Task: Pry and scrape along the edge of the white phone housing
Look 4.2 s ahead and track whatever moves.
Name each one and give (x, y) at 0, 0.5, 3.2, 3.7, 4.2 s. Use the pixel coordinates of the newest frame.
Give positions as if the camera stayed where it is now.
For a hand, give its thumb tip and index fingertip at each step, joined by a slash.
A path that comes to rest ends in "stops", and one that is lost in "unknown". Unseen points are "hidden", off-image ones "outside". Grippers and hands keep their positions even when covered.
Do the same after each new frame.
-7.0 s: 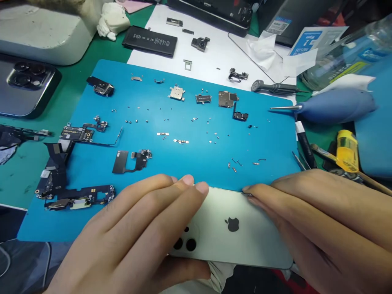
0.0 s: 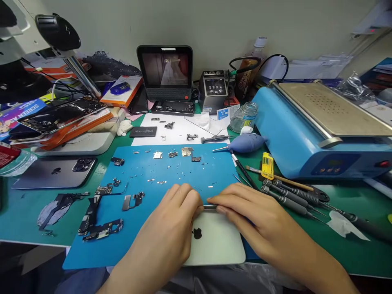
small razor blade: (210, 207) (207, 207) hidden (344, 248) hidden
metal tweezers: (239, 180) (239, 180) (239, 180) (347, 239) (374, 253)
right hand: (222, 205)/(210, 207) (219, 204)/(209, 207) (272, 214)/(273, 220) (389, 245)/(340, 236) (327, 223)/(300, 222)

